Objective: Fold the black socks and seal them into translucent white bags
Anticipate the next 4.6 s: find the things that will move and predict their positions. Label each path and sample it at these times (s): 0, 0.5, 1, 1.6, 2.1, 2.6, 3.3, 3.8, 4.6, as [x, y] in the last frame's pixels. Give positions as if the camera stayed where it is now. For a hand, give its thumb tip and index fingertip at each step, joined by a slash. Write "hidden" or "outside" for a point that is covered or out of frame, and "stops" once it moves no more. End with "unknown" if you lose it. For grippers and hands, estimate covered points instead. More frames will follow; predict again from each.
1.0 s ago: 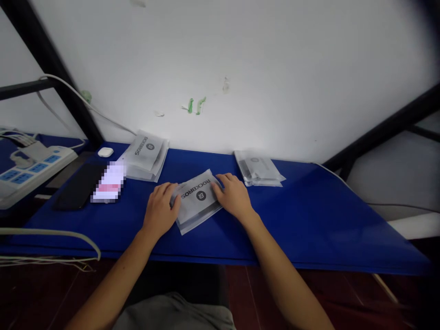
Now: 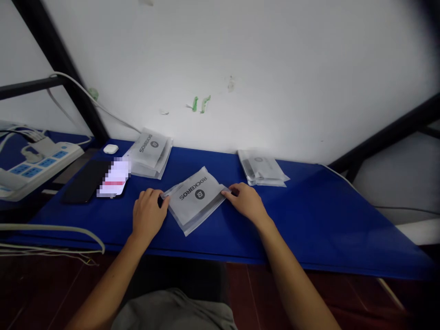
translucent white ROCKBROS bag: [195, 199] [193, 200] [192, 201] [191, 201] [190, 200] [185, 195] [166, 162] [147, 141] [146, 142]
left hand: [167, 197]/[164, 195] [161, 198]/[161, 200] [159, 200]/[160, 203] [159, 199]/[161, 199] [158, 198]/[161, 199] [151, 196]/[156, 196] [133, 169]/[137, 170] [123, 146]/[120, 143] [136, 154]/[118, 141]
right hand: [224, 192]/[227, 192] [225, 190]/[222, 192] [222, 192]/[222, 193] [222, 191]/[218, 191] [223, 190]/[218, 191] [219, 182]/[216, 184] [195, 147]/[193, 150] [174, 130]/[170, 130] [172, 157]/[172, 148]

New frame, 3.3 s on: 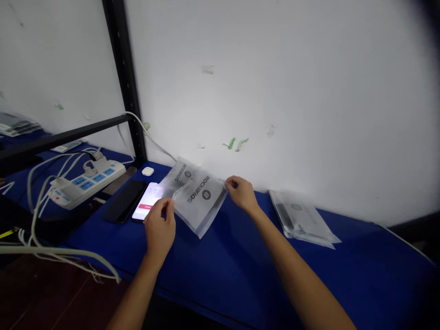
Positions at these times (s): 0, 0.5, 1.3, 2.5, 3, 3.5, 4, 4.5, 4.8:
translucent white ROCKBROS bag: [201, 199] [183, 172] stops
translucent white ROCKBROS bag: [304, 218] [304, 218] [304, 218] [304, 218] [304, 218] [304, 218] [303, 218] [298, 217] [284, 218]
left hand: [171, 202]/[173, 202] [164, 175]/[160, 171] [173, 184]/[160, 170] [230, 231]/[228, 218] [229, 231]/[228, 218] [236, 233]/[234, 219] [254, 242]/[250, 228] [252, 242]/[249, 228] [249, 236]/[249, 226]
right hand: [228, 184]/[225, 187] [206, 163]/[203, 162] [202, 189]/[202, 180] [246, 237]/[246, 224] [246, 238]/[246, 224] [256, 238]/[253, 226] [288, 234]/[283, 227] [287, 234]/[283, 231] [271, 235]/[268, 233]

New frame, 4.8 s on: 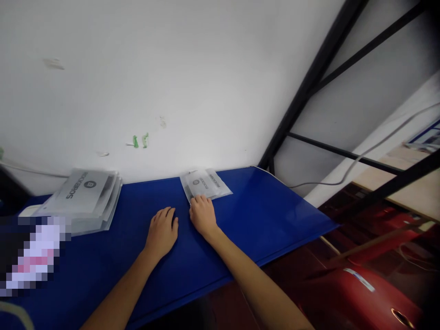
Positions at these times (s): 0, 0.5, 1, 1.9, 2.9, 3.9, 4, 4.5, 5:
translucent white ROCKBROS bag: [200, 188] [152, 208] [139, 222] [141, 225] [146, 224] [144, 228] [144, 228] [149, 224] [157, 223]
left hand: [175, 217]/[175, 209] [145, 218]/[147, 211] [158, 240]/[162, 234] [164, 237]/[166, 241] [166, 241]/[169, 241] [155, 246]/[158, 244] [153, 246]/[156, 244] [140, 247]/[143, 246] [125, 252]/[128, 249]
right hand: [192, 206]/[190, 206] [162, 238]/[162, 243] [170, 234]/[165, 237] [178, 230]/[174, 234] [183, 233]/[177, 237] [184, 236]/[175, 240] [185, 235]/[176, 239] [190, 232]/[181, 236] [196, 229]/[188, 232]

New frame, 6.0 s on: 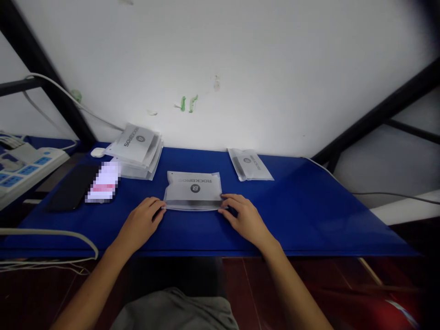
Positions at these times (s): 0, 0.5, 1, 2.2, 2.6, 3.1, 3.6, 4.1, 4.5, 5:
translucent white ROCKBROS bag: [194, 191] [194, 192] [194, 192] [194, 195] [193, 195] [177, 207] [165, 204] [161, 206] [146, 220] [123, 220]
black socks: hidden hidden hidden hidden hidden [208, 214] [218, 214] [215, 212] [216, 215] [205, 209]
left hand: [164, 208]/[167, 207] [169, 189]/[165, 179] [172, 179]/[168, 173] [162, 196]/[167, 198] [162, 198]/[167, 200] [140, 212]/[144, 214] [175, 210]/[174, 194] [185, 213]/[185, 201] [172, 224]/[171, 211] [148, 221]/[148, 210]
right hand: [221, 209]/[221, 209] [220, 184]/[219, 182] [214, 177]/[213, 173] [209, 203]/[211, 200] [209, 200]/[208, 201] [224, 202]/[221, 204] [223, 197]/[224, 187] [209, 205]/[211, 193] [209, 205]/[211, 193] [197, 202]/[197, 190]

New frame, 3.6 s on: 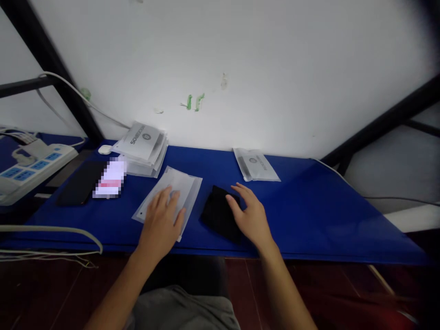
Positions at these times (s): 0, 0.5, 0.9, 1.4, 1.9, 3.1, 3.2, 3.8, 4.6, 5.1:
translucent white ROCKBROS bag: [170, 202] [166, 204] [150, 218] [128, 217] [127, 216] [125, 209] [124, 211] stops
black socks: [223, 214] [220, 212] [220, 214] [209, 208] [198, 195] stops
left hand: [180, 208]/[179, 192] [189, 212]/[189, 200] [176, 222]/[175, 210] [153, 218]/[153, 207] [165, 209]/[162, 197] [164, 211]/[173, 198] [170, 208]/[176, 196] [175, 201]/[180, 189] [176, 201]/[181, 191] [184, 201]/[189, 188]
right hand: [228, 197]/[229, 187] [214, 205]/[215, 192] [214, 204]/[216, 192] [201, 201]/[202, 189] [192, 187]/[191, 175] [215, 187]/[212, 182] [215, 187]/[212, 182] [219, 190]/[216, 182] [219, 190]/[216, 183] [217, 189]/[212, 183]

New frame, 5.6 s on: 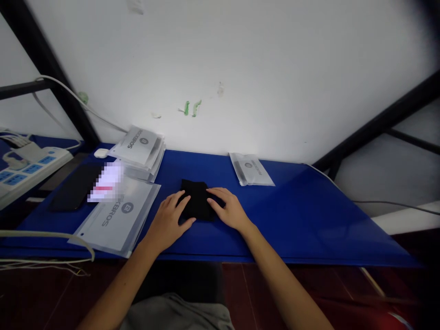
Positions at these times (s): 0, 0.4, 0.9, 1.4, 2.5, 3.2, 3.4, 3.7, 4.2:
black socks: [197, 200] [196, 199] [197, 199] [197, 199] [199, 204] [201, 206] [206, 197] [213, 189] [204, 198]
left hand: [192, 216]/[192, 197] [194, 210]/[197, 200] [201, 211]/[196, 199] [197, 206]/[196, 199] [189, 196]/[193, 194] [189, 204]/[181, 193] [199, 211]/[182, 194] [177, 202]/[182, 197] [179, 192]/[181, 184]
right hand: [209, 198]/[204, 190] [210, 198]/[205, 191] [210, 196]/[206, 191] [211, 196]/[206, 191] [210, 198]/[206, 192] [216, 182]/[209, 184] [218, 170]/[211, 173] [233, 156]/[227, 162] [227, 179]/[226, 180]

